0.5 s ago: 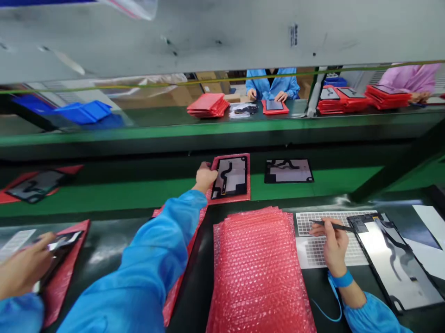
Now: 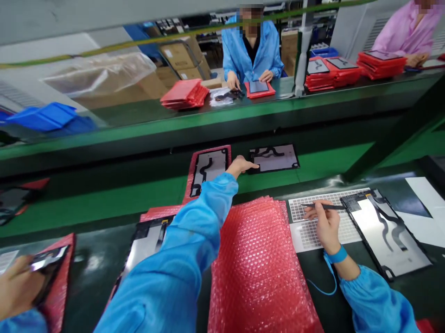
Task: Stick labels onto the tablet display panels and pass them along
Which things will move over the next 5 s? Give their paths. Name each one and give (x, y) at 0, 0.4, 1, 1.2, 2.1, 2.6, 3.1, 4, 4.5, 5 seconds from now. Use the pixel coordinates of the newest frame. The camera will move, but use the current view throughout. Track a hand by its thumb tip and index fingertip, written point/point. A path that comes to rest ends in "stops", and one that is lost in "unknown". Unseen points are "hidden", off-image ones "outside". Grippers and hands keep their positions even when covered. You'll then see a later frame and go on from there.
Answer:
black tweezers: (325, 206) (327, 206) (323, 205) (321, 204) (304, 194) (305, 194) (307, 202) (296, 219) (296, 218) (302, 213)
tablet display panel: (274, 158) (268, 188) (250, 279) (256, 269) (246, 258) (244, 257) (254, 252) stops
right hand: (317, 202)/(314, 205) (317, 201)/(314, 204) (314, 202)/(313, 203) (310, 202)/(310, 203) (297, 193)/(301, 195) (298, 193)/(302, 194) (300, 203)/(301, 204) (289, 220)/(289, 222) (289, 220)/(289, 222) (296, 215)/(296, 217)

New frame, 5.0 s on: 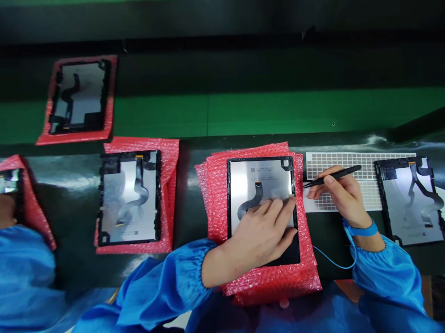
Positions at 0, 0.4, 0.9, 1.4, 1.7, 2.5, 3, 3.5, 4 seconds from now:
black tweezers: (332, 176) (345, 183) (343, 182) (342, 180) (343, 178) (244, 174) (241, 173) (246, 174) (287, 179)
tablet display panel: (263, 211) (262, 210) (262, 210) (258, 213) (257, 212) (248, 215) (244, 215) (251, 213) (254, 217)
left hand: (292, 226)/(294, 198) (294, 227)/(291, 195) (295, 227)/(292, 195) (245, 199)/(252, 187) (231, 186)/(224, 162) (228, 194)/(225, 168) (225, 192)/(224, 168) (231, 190)/(227, 168) (222, 201)/(216, 210)
right hand: (325, 177)/(319, 178) (332, 182)/(332, 184) (329, 182)/(328, 185) (329, 181)/(329, 185) (333, 178)/(333, 183) (229, 177)/(238, 179) (226, 176)/(238, 179) (229, 177)/(239, 179) (275, 179)/(275, 179)

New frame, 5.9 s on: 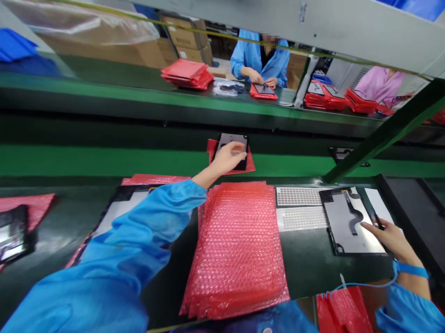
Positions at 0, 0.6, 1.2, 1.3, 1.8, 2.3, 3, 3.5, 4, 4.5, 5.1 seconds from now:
black tweezers: (378, 220) (316, 234) (293, 189) (291, 187) (292, 185) (290, 184) (276, 188) (273, 191) (272, 190) (276, 189) (300, 208)
tablet display panel: (232, 152) (96, 147) stops
tablet display panel: (353, 220) (294, 284) (238, 225) (238, 226) (240, 212) (238, 221) (239, 223) (238, 220) stops
red bubble wrap bag: (231, 156) (91, 153) stops
left hand: (246, 154)/(245, 147) (267, 255)/(269, 258) (225, 248)/(218, 232) (224, 248)/(216, 234) (237, 220)/(244, 210) (261, 229)/(259, 211) (261, 233)/(259, 212) (259, 229)/(259, 213) (258, 229)/(260, 212) (259, 229)/(260, 210) (259, 229)/(259, 207)
right hand: (362, 221)/(368, 226) (304, 257)/(297, 247) (293, 181)/(290, 190) (288, 183)/(287, 188) (286, 183)/(287, 188) (285, 181)/(287, 187) (272, 183)/(273, 192) (268, 188)/(268, 196) (267, 188)/(267, 195) (273, 186)/(272, 192) (291, 209)/(292, 214)

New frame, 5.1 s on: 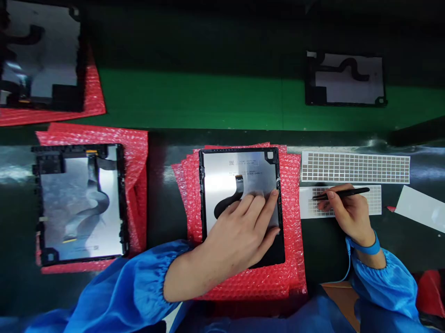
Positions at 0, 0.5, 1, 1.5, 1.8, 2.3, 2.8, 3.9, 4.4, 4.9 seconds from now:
black tweezers: (341, 193) (341, 193) (342, 188) (245, 184) (223, 163) (223, 166) (226, 163) (356, 174) (349, 174) (346, 173)
tablet display panel: (241, 208) (242, 208) (243, 208) (243, 208) (238, 211) (236, 213) (240, 212) outside hidden hidden
tablet display panel: (346, 80) (346, 80) (346, 80) (346, 80) (346, 80) (346, 80) (346, 80) (346, 80) (218, 51) (221, 111)
red bubble wrap bag: (243, 218) (243, 218) (243, 218) (243, 218) (243, 218) (243, 218) (243, 218) (91, 70) outside outside
left hand: (276, 224)/(277, 191) (276, 224)/(277, 191) (259, 238)/(271, 217) (193, 189)/(199, 187) (199, 192)/(200, 182) (198, 191)/(205, 193) (213, 182)/(206, 194) outside (222, 57)/(216, 40) unknown
right hand: (327, 193)/(325, 196) (326, 193)/(324, 195) (333, 185)/(330, 191) (230, 177)/(240, 185) (203, 160)/(220, 169) (205, 163)/(220, 171) (204, 160)/(225, 164) (355, 169)/(342, 168) (348, 168)/(336, 168) (346, 167)/(335, 169)

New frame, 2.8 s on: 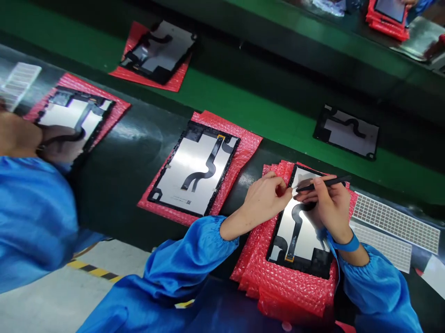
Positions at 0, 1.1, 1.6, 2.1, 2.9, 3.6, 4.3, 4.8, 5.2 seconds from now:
black tweezers: (323, 183) (397, 226) (390, 223) (388, 222) (406, 225) (375, 204) (396, 209) (370, 211) (364, 211)
tablet display panel: (306, 220) (287, 85) (266, 95) stops
tablet display panel: (347, 132) (347, 132) (335, 122) (338, 154) (344, 242) (310, 229) (320, 230) (303, 221) (304, 222)
red bubble wrap bag: (303, 233) (269, 108) (228, 91) stops
left hand: (288, 190)/(282, 196) (260, 64)/(253, 59) (312, 110)/(311, 100) unknown
right hand: (315, 177)/(313, 182) (399, 221)/(383, 217) (393, 218)/(377, 216) (393, 217)/(377, 215) (413, 222)/(390, 213) (376, 202)/(362, 200) (401, 204)/(382, 204) (367, 207)/(355, 211) (362, 206)/(350, 210)

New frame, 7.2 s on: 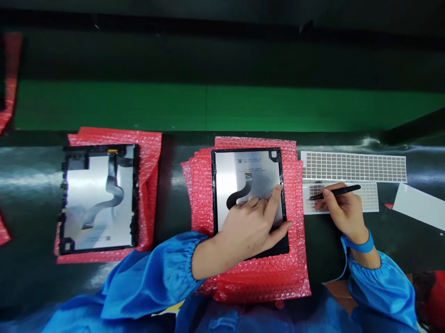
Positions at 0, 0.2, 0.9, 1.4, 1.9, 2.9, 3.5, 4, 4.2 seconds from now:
black tweezers: (335, 192) (335, 191) (334, 188) (337, 188) (299, 172) (236, 163) (276, 168) (301, 176) (303, 175)
tablet display panel: (250, 203) (250, 201) (248, 205) (248, 205) (241, 207) (235, 207) (246, 210) (255, 210) (257, 208)
red bubble wrap bag: (256, 208) (256, 208) (256, 208) (256, 208) (256, 208) (256, 208) (256, 208) (265, 208) (266, 207)
left hand: (287, 219)/(278, 186) (289, 218)/(278, 185) (227, 192)/(221, 175) (221, 191)/(219, 172) (223, 203)/(209, 176) (224, 205)/(212, 177) (211, 191)/(216, 193) (237, 200)/(228, 197) (239, 197)/(232, 193)
right hand: (322, 191)/(321, 194) (321, 191)/(321, 195) (325, 186)/(325, 190) (328, 183)/(327, 188) (285, 167)/(290, 175) (220, 160)/(231, 168) (258, 163)/(265, 170) (296, 169)/(290, 172) (298, 169)/(291, 172)

